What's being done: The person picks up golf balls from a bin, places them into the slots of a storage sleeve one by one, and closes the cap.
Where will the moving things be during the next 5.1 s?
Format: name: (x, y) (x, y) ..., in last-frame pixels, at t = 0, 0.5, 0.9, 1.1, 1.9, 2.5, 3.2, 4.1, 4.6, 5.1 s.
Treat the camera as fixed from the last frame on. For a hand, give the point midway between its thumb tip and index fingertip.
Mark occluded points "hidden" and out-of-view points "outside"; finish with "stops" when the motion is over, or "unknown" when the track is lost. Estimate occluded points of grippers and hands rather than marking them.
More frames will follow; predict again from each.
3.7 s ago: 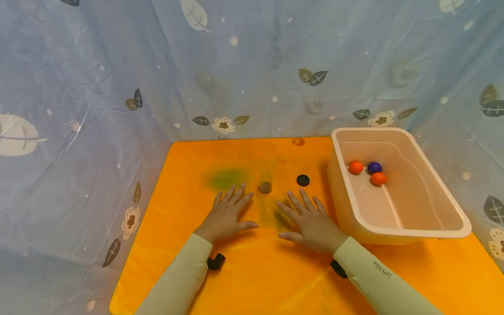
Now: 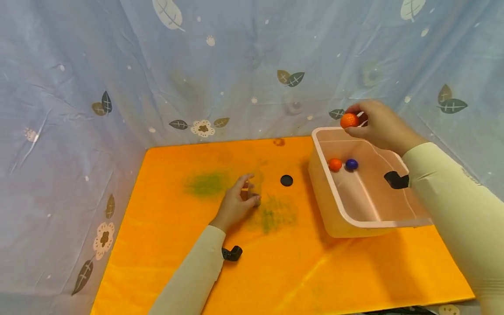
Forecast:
orange golf ball: (349, 122) (285, 151) (265, 166) (259, 182) (255, 209) stops
clear plastic storage sleeve: (254, 188) (257, 202) stops
left hand: (259, 186) (263, 202) stops
right hand: (347, 124) (286, 152) (264, 168) (258, 182) (256, 196) (261, 185) (328, 101) (338, 164) (335, 161) (343, 161)

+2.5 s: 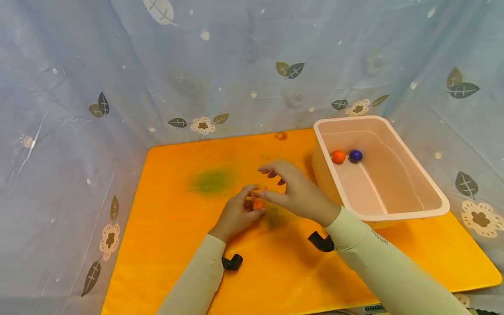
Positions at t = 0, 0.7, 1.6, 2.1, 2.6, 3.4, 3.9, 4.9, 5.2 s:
orange golf ball: (338, 157) (338, 157) (337, 154) (335, 158) (342, 153) (333, 106) (283, 143) (259, 200) (259, 200)
right hand: (261, 182) (328, 92) (341, 156) (338, 154) (346, 154) (329, 107) (280, 144) (257, 193) (259, 185)

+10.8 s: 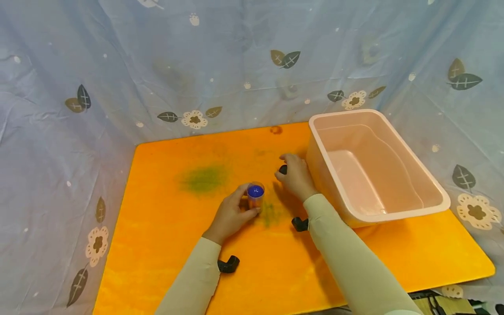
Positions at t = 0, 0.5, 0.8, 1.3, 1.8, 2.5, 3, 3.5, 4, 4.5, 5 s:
round black cap: (283, 170) (282, 170) (280, 170) (280, 172) (275, 162) (257, 179) (255, 189) (254, 189) (255, 188) (255, 188) hidden
left hand: (260, 199) (260, 199) (259, 198) (259, 198) (260, 199) (259, 199) (259, 200) (258, 199) (249, 184) (250, 183) unknown
right hand: (279, 165) (284, 168) (282, 169) (282, 174) (271, 163) (257, 179) (255, 188) (254, 192) (263, 177) (258, 185) unknown

